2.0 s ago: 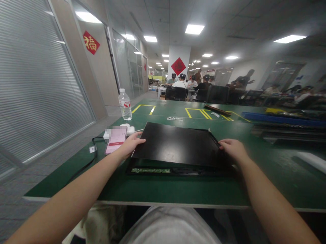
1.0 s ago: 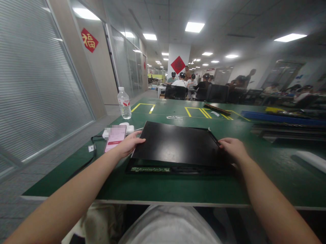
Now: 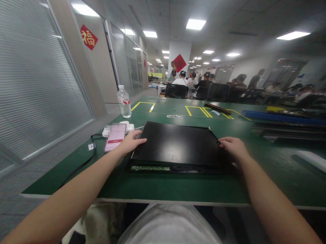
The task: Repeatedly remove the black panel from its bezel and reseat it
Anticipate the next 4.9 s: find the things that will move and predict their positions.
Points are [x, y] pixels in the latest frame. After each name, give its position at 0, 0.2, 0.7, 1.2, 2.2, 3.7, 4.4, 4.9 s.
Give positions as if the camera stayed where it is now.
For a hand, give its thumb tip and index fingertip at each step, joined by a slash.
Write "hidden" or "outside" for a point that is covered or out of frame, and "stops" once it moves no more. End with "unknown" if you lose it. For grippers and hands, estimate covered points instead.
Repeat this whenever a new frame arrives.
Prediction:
left hand: [148, 140]/[147, 135] [148, 142]/[147, 141] [147, 144]/[145, 139] [147, 144]/[145, 140] [140, 166]/[153, 146] [145, 146]/[147, 139] [139, 142]/[145, 141] [139, 142]/[144, 140]
right hand: [222, 142]/[219, 142] [222, 143]/[219, 141] [221, 142]/[219, 141] [221, 142]/[218, 142] [215, 144]/[211, 143] [219, 143]/[214, 142] [219, 148]/[212, 145] [217, 148]/[212, 145]

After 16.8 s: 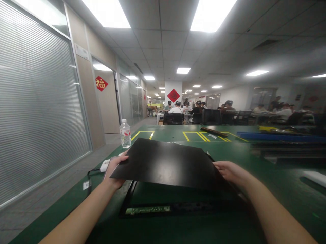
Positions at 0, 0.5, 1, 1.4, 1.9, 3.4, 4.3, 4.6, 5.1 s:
flat black display panel: [169, 163] [175, 169] stops
left hand: [131, 158]/[135, 148] [134, 166]/[140, 155] [135, 167]/[138, 158] [136, 168]/[136, 158] [136, 167]/[137, 157] [138, 168]/[139, 158] stops
right hand: [214, 165]/[210, 167] [218, 164]/[218, 162] stops

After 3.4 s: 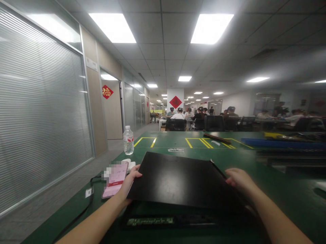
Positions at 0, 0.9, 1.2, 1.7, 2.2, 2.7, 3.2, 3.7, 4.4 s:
left hand: [142, 176]/[142, 165] [142, 176]/[143, 166] [142, 176]/[142, 166] [141, 176]/[143, 166] [144, 176]/[144, 167] [146, 177]/[144, 167] [147, 177]/[146, 168] [148, 177]/[147, 168] [150, 179]/[151, 168]

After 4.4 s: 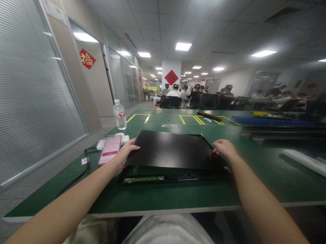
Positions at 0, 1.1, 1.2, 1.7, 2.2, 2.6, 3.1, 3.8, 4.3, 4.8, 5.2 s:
right hand: [213, 145]/[212, 146] [213, 146]/[212, 147] [213, 146]/[212, 147] [213, 146]/[212, 146] [213, 145]/[212, 147] [213, 146]/[212, 147] [214, 145]/[213, 147] [213, 145]/[211, 145] [207, 152]/[201, 148] stops

